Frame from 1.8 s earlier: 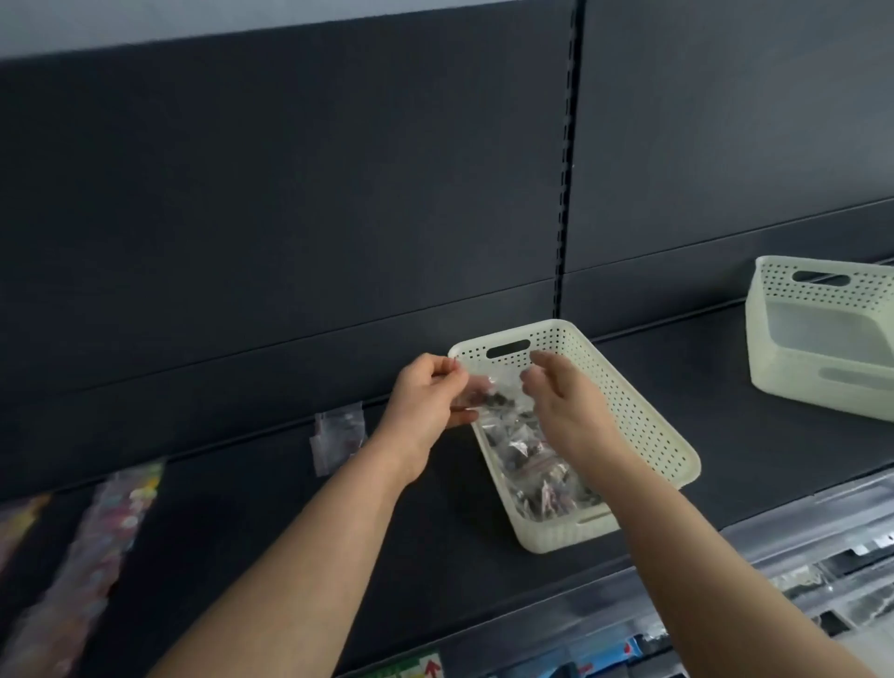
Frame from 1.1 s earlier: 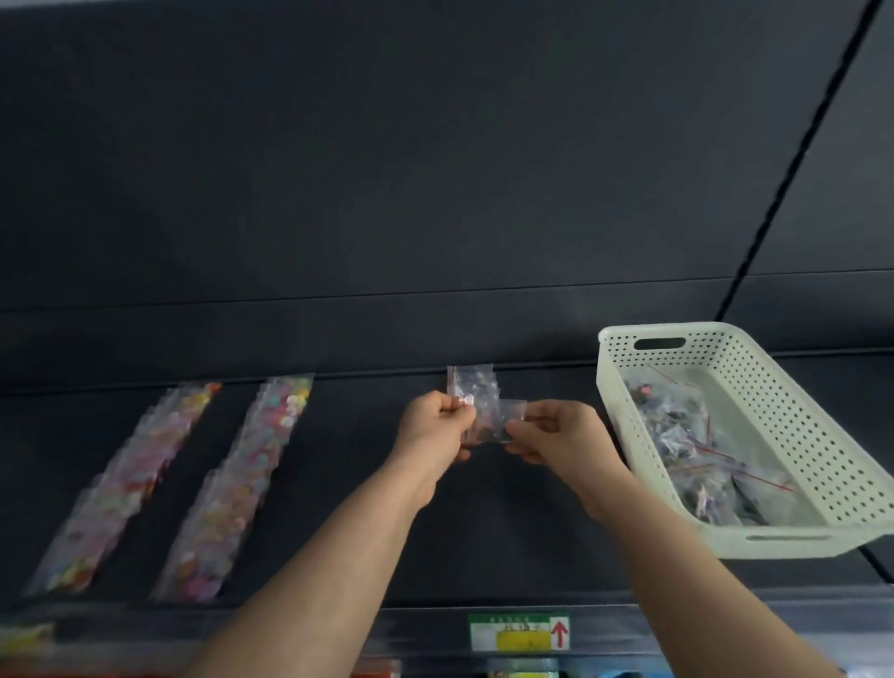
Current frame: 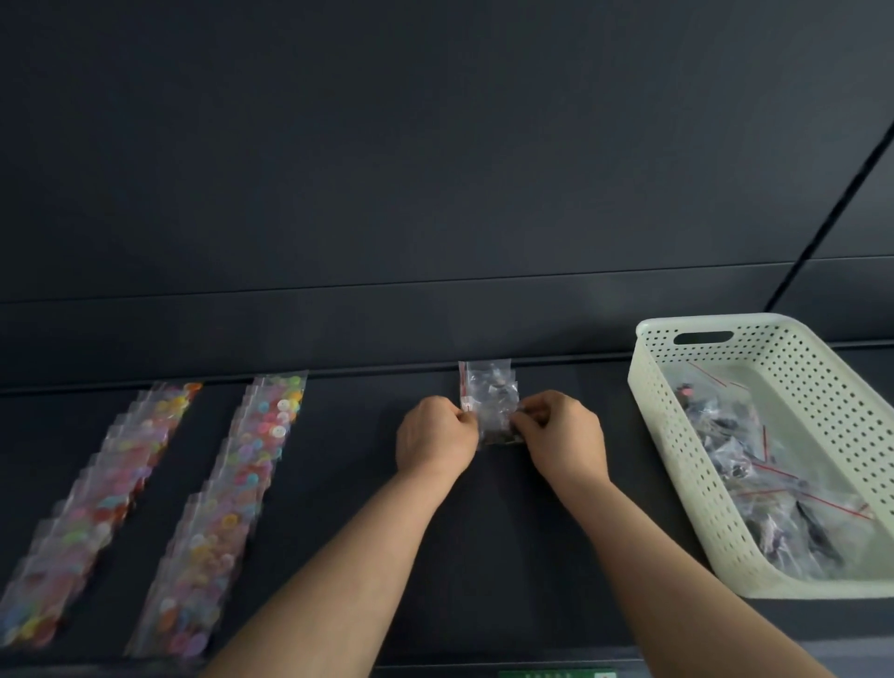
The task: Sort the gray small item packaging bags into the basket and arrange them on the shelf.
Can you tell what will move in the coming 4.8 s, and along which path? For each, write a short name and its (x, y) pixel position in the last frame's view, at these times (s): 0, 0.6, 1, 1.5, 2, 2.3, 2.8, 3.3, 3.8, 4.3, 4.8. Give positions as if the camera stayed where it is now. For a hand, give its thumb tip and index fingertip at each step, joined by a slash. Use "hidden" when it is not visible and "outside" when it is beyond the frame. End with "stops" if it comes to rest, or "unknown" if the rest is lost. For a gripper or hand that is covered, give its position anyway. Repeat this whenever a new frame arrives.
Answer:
small clear bag with pinkish metal parts: hidden hidden hidden (792, 435) (654, 404) (576, 411) (543, 420) (501, 443) stops
left hand: (462, 411)/(460, 437) (552, 387)/(560, 395) (768, 435)/(768, 427) (786, 438)/(783, 446) (625, 379)/(637, 392) (531, 381)/(544, 395) (501, 398)/(510, 411) (470, 422)/(455, 414) (465, 401)/(452, 397) (651, 424)/(654, 414) (811, 475)/(815, 462)
right hand: (518, 412)/(521, 407) (639, 394)/(620, 382) (884, 456)/(843, 426) outside/(844, 431) (699, 393)/(688, 408) (612, 397)/(607, 412) (560, 428)/(570, 395) (516, 450)/(538, 410) (539, 419)/(530, 397) (751, 441)/(721, 413) outside/(868, 438)

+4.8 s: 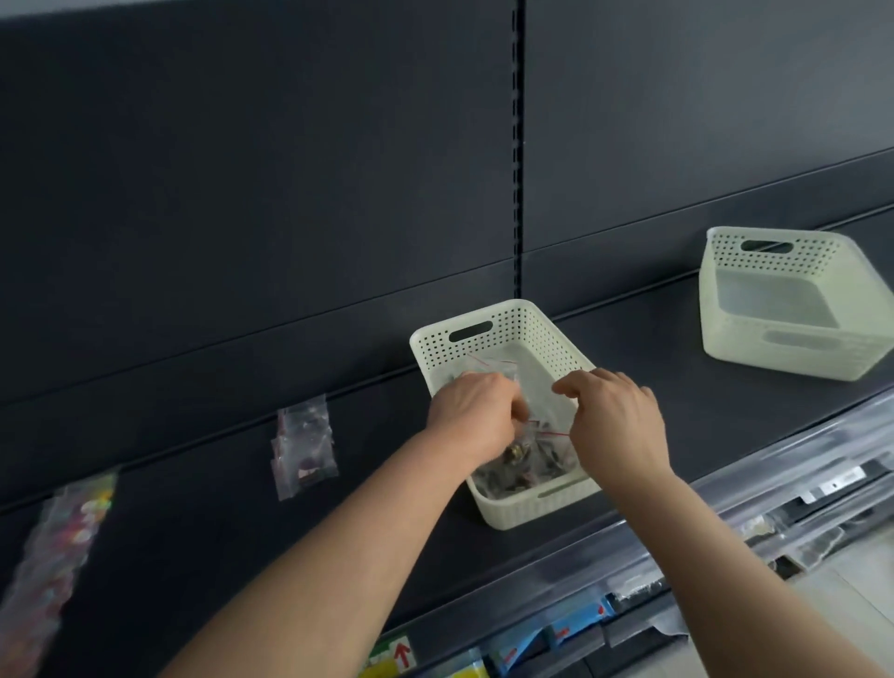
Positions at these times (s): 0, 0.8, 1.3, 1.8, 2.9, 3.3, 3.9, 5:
small clear bag of gray metal parts: hidden (503, 389) (361, 422) (283, 490) (301, 482) (303, 484) (306, 486) hidden
left hand: (522, 416)/(529, 405) (486, 376)/(491, 387) (341, 421)/(354, 424) (256, 486)/(264, 494) (283, 476)/(256, 474) (326, 448)/(327, 443) (480, 404)/(476, 391) (306, 429)/(311, 434)
right hand: (598, 409)/(558, 376) (586, 397)/(550, 356) (396, 402)/(387, 413) (332, 445)/(323, 440) (323, 468)/(333, 445) (400, 423)/(387, 419) (556, 404)/(527, 394) (360, 413)/(357, 423)

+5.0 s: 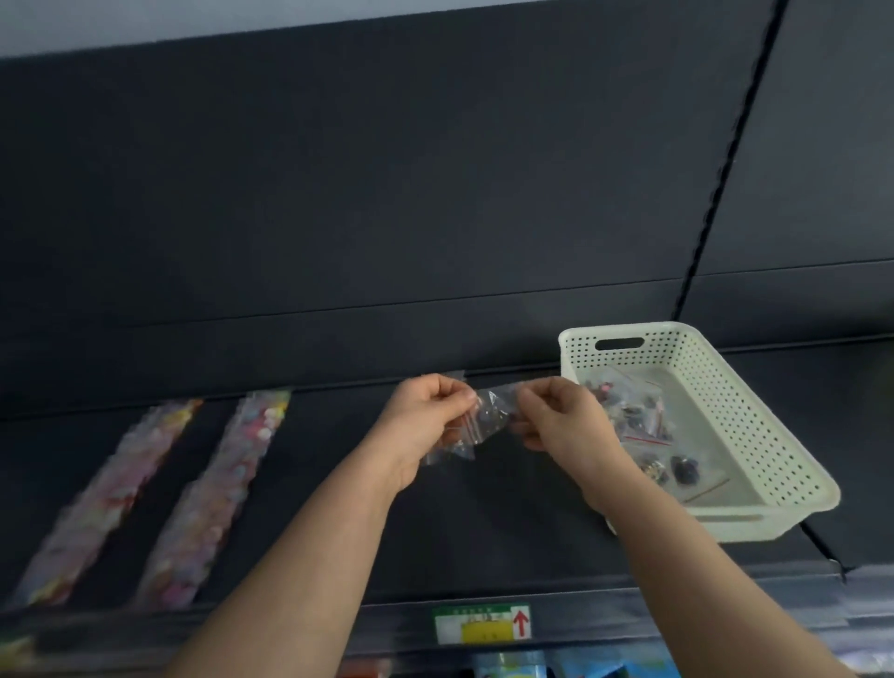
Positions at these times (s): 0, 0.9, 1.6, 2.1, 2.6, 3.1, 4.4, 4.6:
small clear bag of gray metal parts: (489, 414) (440, 465) (450, 462) stops
small clear bag of gold metal parts: (654, 471) (654, 471) (654, 471) (654, 471) (654, 443) (655, 411) (451, 438) (439, 442)
left hand: (471, 394)/(475, 399) (416, 464)/(417, 457) (438, 427)/(440, 418) (606, 412)/(609, 405) (650, 449)/(657, 433) (637, 390)/(645, 398) (421, 411)/(436, 416) (410, 411)/(421, 419)
right hand: (522, 392)/(517, 400) (463, 464)/(467, 453) (486, 429)/(479, 425) (703, 429)/(668, 407) (729, 447)/(689, 419) (726, 431)/(690, 390) (485, 422)/(473, 436) (468, 420)/(457, 419)

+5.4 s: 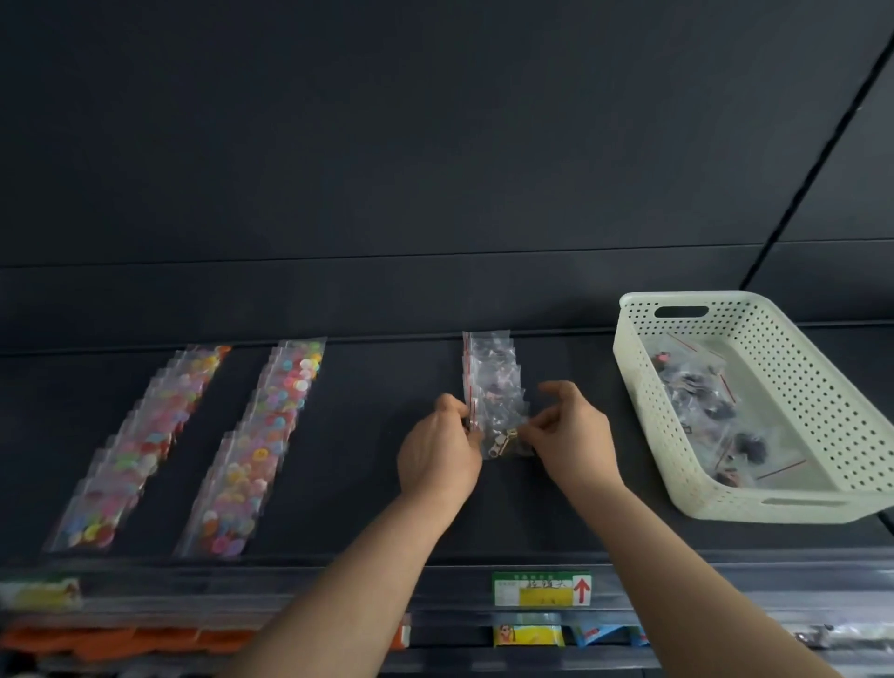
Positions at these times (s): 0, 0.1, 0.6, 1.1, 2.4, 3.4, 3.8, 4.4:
small clear bag of gold metal parts: (503, 438) (502, 438) (512, 440) (523, 441) hidden hidden hidden hidden
small clear bag of gray metal parts: hidden hidden hidden hidden (548, 424) (501, 455) stops
left hand: (476, 422)/(463, 407) (477, 421)/(458, 401) (579, 381)/(580, 372) (733, 411)/(769, 410) (519, 423)/(525, 437) (480, 435)/(463, 429) (630, 399)/(626, 392) (729, 380)/(737, 377)
right hand: (524, 426)/(538, 385) (523, 427)/(534, 390) (676, 386)/(650, 365) (820, 422)/(783, 396) (582, 416)/(570, 407) (549, 433)/(550, 416) (713, 402)/(697, 390) (844, 404)/(812, 391)

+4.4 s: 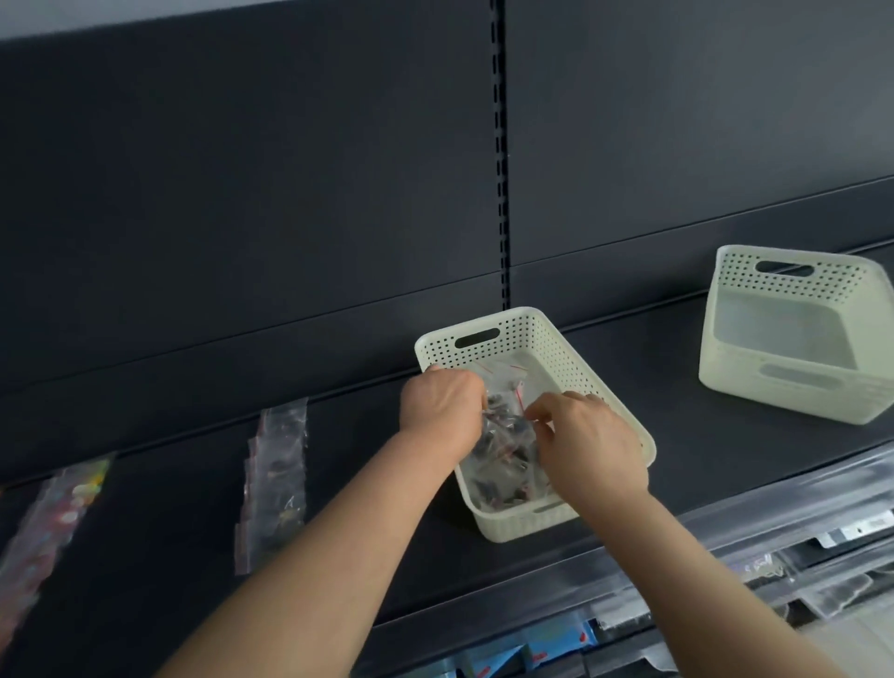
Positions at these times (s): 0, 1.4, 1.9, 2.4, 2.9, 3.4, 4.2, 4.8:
small clear bag of dark round parts: hidden (291, 500) (283, 501) (263, 518) (262, 575) (261, 563) (261, 563) hidden
left hand: (468, 407)/(480, 402) (262, 491)/(270, 492) (244, 492)/(253, 488) (224, 516)/(238, 511) (240, 578)/(241, 585) (235, 548)/(204, 525) (488, 402)/(491, 393) (459, 353)/(473, 362)
right hand: (543, 411)/(526, 403) (317, 503)/(310, 479) (289, 505)/(315, 479) (255, 552)/(282, 505) (283, 560)/(284, 548) (287, 527)/(300, 492) (562, 411)/(545, 398) (542, 401)/(534, 374)

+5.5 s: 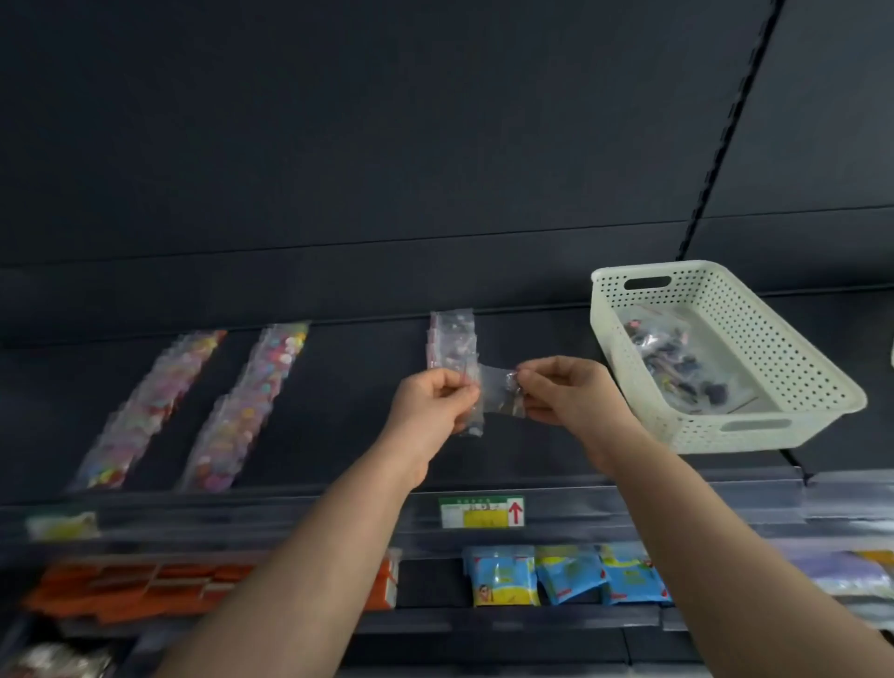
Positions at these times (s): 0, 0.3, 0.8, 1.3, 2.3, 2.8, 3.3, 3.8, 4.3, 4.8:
small clear bag of silver metal parts: (500, 391) (452, 444) (450, 433) (444, 432) hidden hidden hidden hidden hidden hidden
small clear bag of gray beads: hidden hidden hidden hidden (704, 332) (642, 314) (561, 335) (560, 340) (561, 335) (544, 320)
left hand: (474, 390)/(479, 391) (433, 438)/(434, 446) (434, 422)/(405, 402) (562, 359)/(563, 351) (678, 344)/(681, 340) (644, 302)/(638, 307) (544, 325)/(551, 314) (531, 324)/(550, 320) (538, 322)/(555, 320) (531, 324)/(517, 314)
right hand: (518, 374)/(514, 374) (470, 440)/(481, 407) (466, 420)/(487, 388) (641, 362)/(620, 351) (827, 353)/(804, 342) (656, 300)/(657, 281) (574, 342)/(583, 306) (574, 322)/(573, 319) (583, 320)/(566, 336) (557, 325)/(565, 318)

